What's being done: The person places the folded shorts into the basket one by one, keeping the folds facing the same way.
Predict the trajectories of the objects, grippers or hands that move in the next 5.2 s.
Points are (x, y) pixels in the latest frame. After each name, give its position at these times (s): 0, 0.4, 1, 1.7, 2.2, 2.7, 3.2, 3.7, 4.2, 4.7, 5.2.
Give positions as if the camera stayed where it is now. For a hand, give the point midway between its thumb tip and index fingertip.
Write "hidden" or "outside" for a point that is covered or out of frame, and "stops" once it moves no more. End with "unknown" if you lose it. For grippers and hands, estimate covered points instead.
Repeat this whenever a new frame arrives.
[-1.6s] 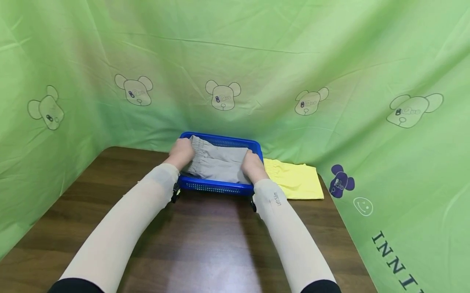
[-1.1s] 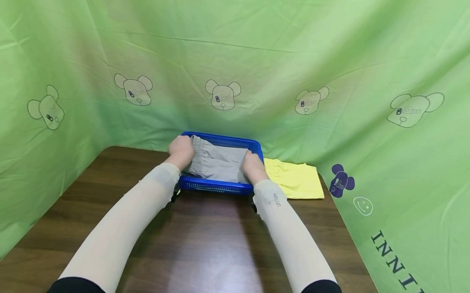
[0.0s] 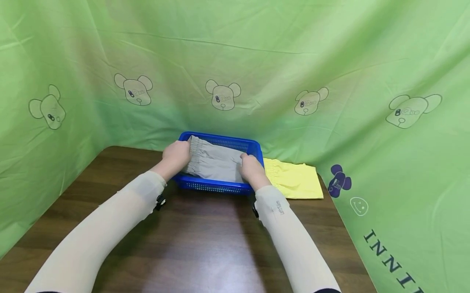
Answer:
left hand: (189, 153) (190, 156) (194, 164) (210, 182) (224, 195) (240, 206) (257, 216) (269, 218) (281, 214) (285, 207) (286, 196)
right hand: (246, 160) (244, 163) (245, 167) (253, 171) (261, 172) (269, 173) (280, 175) (291, 180) (298, 182) (303, 181) (308, 183)

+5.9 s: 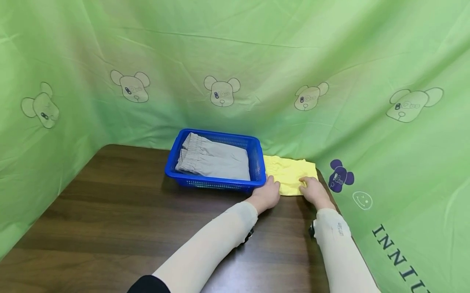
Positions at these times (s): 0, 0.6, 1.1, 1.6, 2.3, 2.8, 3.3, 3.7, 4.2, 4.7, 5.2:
folded yellow shorts: (290, 175) (289, 178) (289, 182) (289, 184) (289, 188) (290, 191) (288, 195) (288, 196) (287, 201) (285, 204) (283, 208)
left hand: (283, 191) (283, 194) (286, 199) (287, 199) (289, 206) (289, 213) (294, 223) (293, 224) (294, 233) (291, 235) (283, 237)
right hand: (307, 184) (306, 185) (305, 185) (305, 188) (306, 190) (307, 194) (307, 198) (307, 200) (307, 204) (305, 207) (302, 210)

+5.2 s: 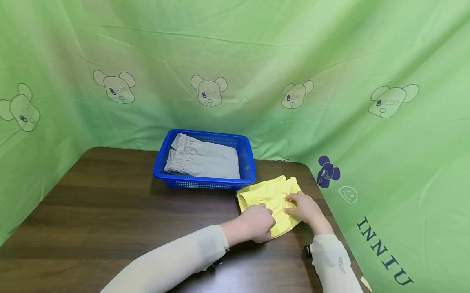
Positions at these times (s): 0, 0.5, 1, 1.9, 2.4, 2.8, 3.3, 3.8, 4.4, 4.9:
folded yellow shorts: (272, 204) (267, 206) (263, 209) (251, 212) (244, 213) (236, 215) (230, 215) (222, 216) (214, 216) (207, 215)
left hand: (273, 233) (264, 235) (258, 234) (238, 236) (229, 236) (219, 238) (210, 237) (202, 235) (191, 234) (182, 231)
right hand: (291, 206) (287, 208) (283, 210) (272, 216) (267, 220) (260, 223) (253, 225) (245, 226) (237, 230) (229, 229)

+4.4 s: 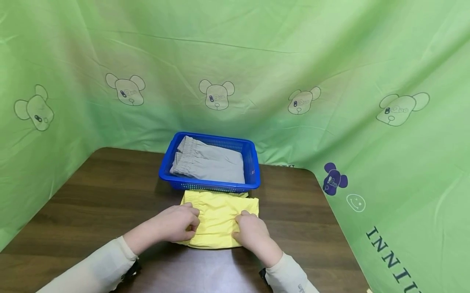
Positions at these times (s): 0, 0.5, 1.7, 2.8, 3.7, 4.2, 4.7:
folded yellow shorts: (218, 219) (210, 217) (206, 217) stops
left hand: (195, 236) (185, 233) (181, 230) (184, 228) (186, 221) (181, 209) (179, 204)
right hand: (241, 234) (233, 233) (228, 233) (229, 228) (233, 222) (244, 214) (248, 215)

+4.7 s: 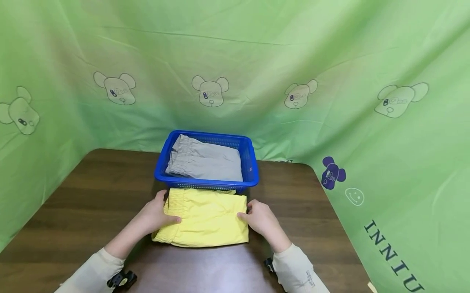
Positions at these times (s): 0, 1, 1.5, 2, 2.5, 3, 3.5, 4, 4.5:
left hand: (176, 205) (177, 211) (177, 210) (182, 215) (183, 213) (181, 208) (180, 206) stops
right hand: (247, 213) (244, 220) (243, 218) (240, 215) stops

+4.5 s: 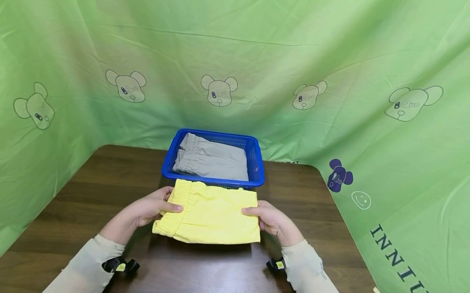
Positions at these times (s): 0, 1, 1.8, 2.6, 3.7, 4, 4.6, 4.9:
folded yellow shorts: (210, 212) (210, 210) (211, 207) (211, 202) (214, 184) (215, 181) (215, 167) (216, 163)
left hand: (185, 201) (182, 198) (182, 193) (179, 189) (182, 170) (183, 167) (185, 154) (187, 150)
right hand: (244, 213) (245, 210) (247, 206) (251, 200) (252, 183) (252, 179) (251, 167) (251, 161)

